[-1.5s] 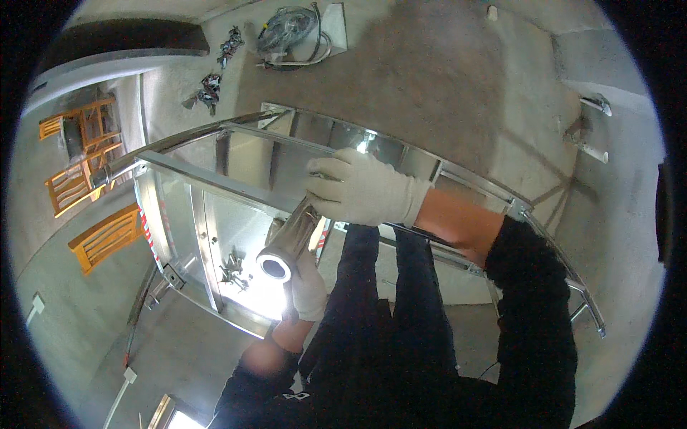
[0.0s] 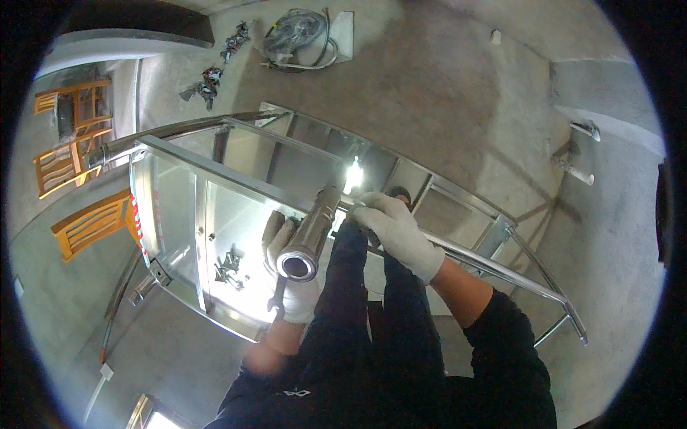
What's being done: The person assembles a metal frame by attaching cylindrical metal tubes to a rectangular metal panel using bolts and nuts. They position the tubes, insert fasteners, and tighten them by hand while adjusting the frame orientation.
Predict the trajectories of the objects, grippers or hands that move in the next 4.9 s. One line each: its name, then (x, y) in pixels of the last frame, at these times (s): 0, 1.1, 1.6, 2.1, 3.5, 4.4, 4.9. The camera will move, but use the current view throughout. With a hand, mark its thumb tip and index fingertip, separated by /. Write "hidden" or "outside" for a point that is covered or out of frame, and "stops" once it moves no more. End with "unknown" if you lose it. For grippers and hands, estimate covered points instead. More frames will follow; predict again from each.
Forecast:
steel cart frame with panel and tubes: (268, 220) (236, 231) stops
dark open-end wrench: (279, 294) (287, 262) (279, 248) (282, 253) (215, 206) stops
left hand: (310, 260)/(296, 248) (306, 240)/(302, 222) (314, 240)/(298, 223) (311, 237)/(295, 218) (297, 232)/(296, 223) (301, 238)/(292, 225) (299, 240)/(290, 229)
right hand: (355, 209)/(354, 216) (369, 231)/(370, 237) (370, 230)/(369, 239) (369, 238)/(369, 244) (348, 210)/(344, 216) (336, 229)/(331, 206) (334, 230)/(323, 203)

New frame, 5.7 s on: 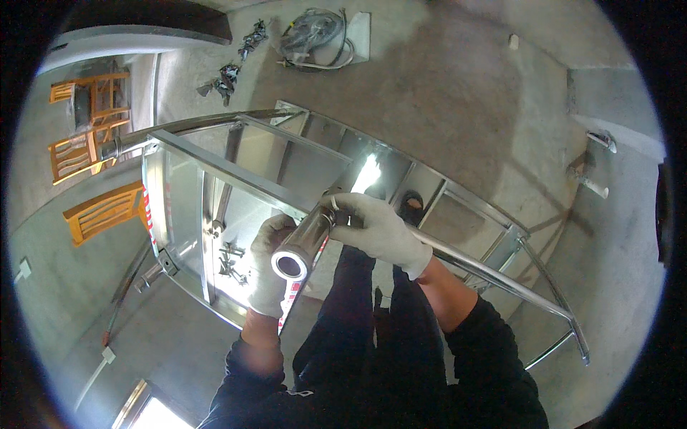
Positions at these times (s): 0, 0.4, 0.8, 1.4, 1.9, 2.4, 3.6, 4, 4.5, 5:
left hand: (311, 247)/(292, 223) (303, 249)/(296, 233) (309, 243)/(297, 228) (309, 242)/(298, 228) (306, 246)/(297, 231) (307, 250)/(294, 226) (288, 242)/(287, 233) (295, 251)/(287, 230) (293, 251)/(290, 231) (304, 252)/(292, 228)
right hand: (333, 232)/(326, 204) (334, 232)/(326, 205) (334, 230)/(326, 205) (333, 228)/(322, 205) (335, 233)/(323, 204) (331, 232)/(321, 204) (346, 197)/(340, 184) (343, 237)/(333, 217) (334, 229)/(329, 212) (339, 225)/(336, 215)

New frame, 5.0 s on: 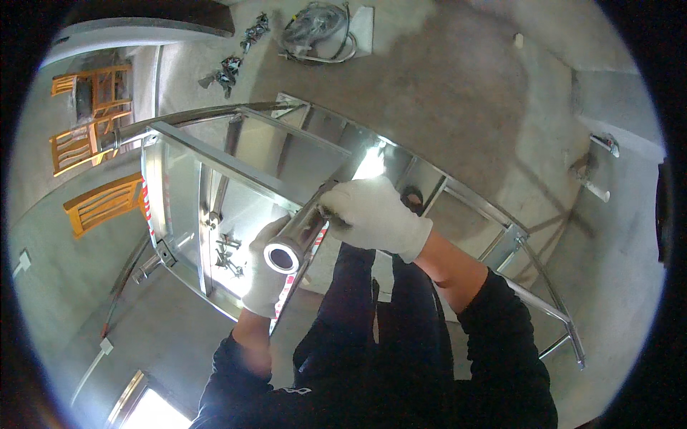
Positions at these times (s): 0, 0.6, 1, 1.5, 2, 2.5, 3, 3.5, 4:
silver open-end wrench: (301, 268) (303, 273) (305, 268) (322, 226) (330, 219) (340, 204) (370, 192) (294, 295) (276, 234)
left hand: (299, 245)/(288, 221) (291, 230)/(286, 220) (302, 245)/(285, 224) (316, 239)/(301, 224) (320, 238)/(304, 226) (312, 243)/(313, 228) (327, 237)/(303, 213) (234, 247)/(248, 237) (208, 309)/(206, 300)
right hand: (335, 219)/(332, 208) (326, 217)/(328, 207) (329, 222)/(327, 202) (331, 219)/(321, 200) (329, 225)/(318, 202) (337, 215)/(335, 197) (374, 197)/(365, 182) (282, 311)/(282, 301) (255, 236)/(258, 234)

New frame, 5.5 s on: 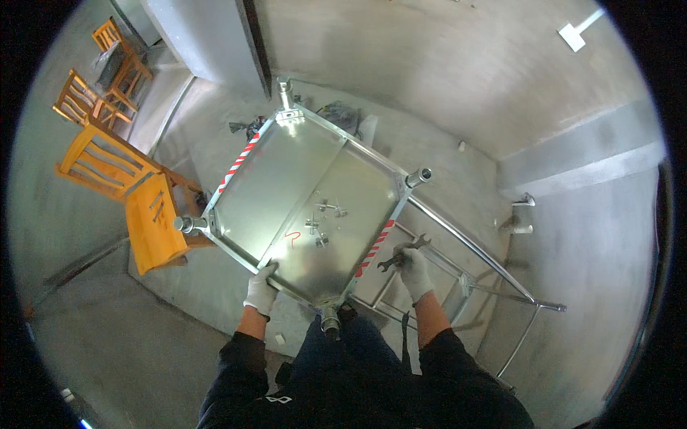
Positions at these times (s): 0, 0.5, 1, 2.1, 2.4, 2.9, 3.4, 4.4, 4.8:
steel cart frame with panel and tubes: (309, 206) (301, 204) (305, 206) (309, 210) (312, 213) (312, 215) (313, 211) (322, 216) (323, 214)
dark open-end wrench: (404, 253) (377, 241) (382, 246) (388, 240) (382, 267) (358, 291) (361, 289) (375, 294) (375, 295)
silver open-end wrench: (406, 250) (377, 240) (382, 246) (390, 239) (385, 267) hidden hidden hidden hidden
left hand: (272, 266)/(273, 260) (268, 269)/(267, 261) (274, 273)/(274, 267) (208, 214)/(213, 225) (204, 210)/(207, 217) (204, 209)/(207, 213) (205, 215)/(203, 218) (234, 222)/(238, 214) (230, 221)/(233, 211)
right hand: (406, 246)/(399, 249) (367, 237)/(368, 236) (376, 237)/(377, 237) (378, 233)/(377, 242) (372, 266)/(371, 270) (342, 292)/(342, 288) (342, 292)/(346, 286) (364, 299)/(363, 304) (364, 299)/(363, 303)

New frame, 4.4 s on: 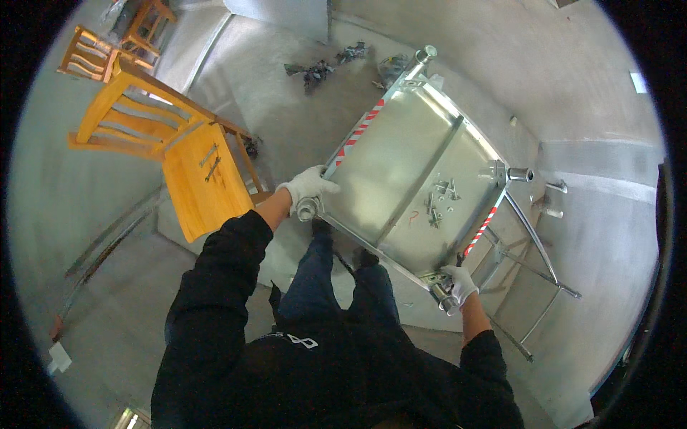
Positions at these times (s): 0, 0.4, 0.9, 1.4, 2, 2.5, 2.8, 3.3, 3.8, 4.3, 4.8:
dark open-end wrench: (458, 264) (457, 265) (450, 268) (440, 268) (434, 267) (441, 273) (468, 162) (413, 53) (425, 55) (401, 188) (302, 215)
silver open-end wrench: hidden hidden hidden hidden hidden hidden (468, 162) (410, 54) (421, 57) (394, 186) (300, 217)
left hand: (337, 189)/(331, 176) (332, 187)/(327, 173) (321, 192)/(320, 176) (306, 189)/(305, 171) (350, 130)/(338, 131) (367, 123)/(347, 124) (379, 115)/(362, 118) (370, 115)/(362, 119) (380, 117)/(370, 120) (381, 134)/(369, 138) (368, 133)/(358, 136)
right hand: (444, 267)/(442, 271) (443, 266)/(442, 269) (437, 272)/(437, 271) (430, 271)/(430, 269) (427, 271)/(430, 267) (437, 268)/(443, 273) (459, 159)/(461, 149) (408, 41)/(418, 39) (427, 55)/(433, 49) (374, 184)/(369, 182) (285, 210)/(287, 198)

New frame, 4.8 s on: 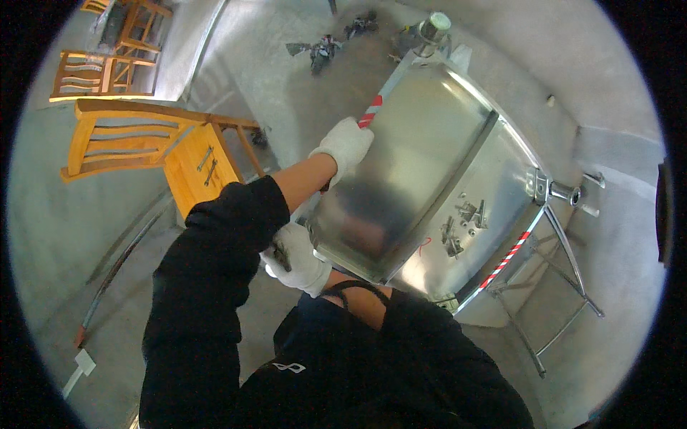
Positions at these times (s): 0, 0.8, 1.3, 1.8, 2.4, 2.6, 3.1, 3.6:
dark open-end wrench: (279, 254) (321, 227) (336, 222) (288, 238) (517, 256) (506, 248) (502, 245) (508, 244)
silver open-end wrench: (277, 256) (316, 226) (330, 219) (285, 235) (517, 256) hidden hidden hidden
left hand: (367, 134)/(358, 136) (364, 138)/(359, 141) (365, 139)/(358, 140) (366, 136)/(356, 140) (311, 200)/(313, 190) (313, 188)/(311, 184) (317, 162)/(307, 173) (314, 163)/(305, 170)
right hand: (260, 250)/(260, 236) (306, 217)/(297, 213) (327, 212)/(315, 208) (269, 229)/(267, 226) (514, 246)/(511, 241) (505, 234)/(492, 236) (506, 234)/(495, 231) (510, 233)/(494, 235)

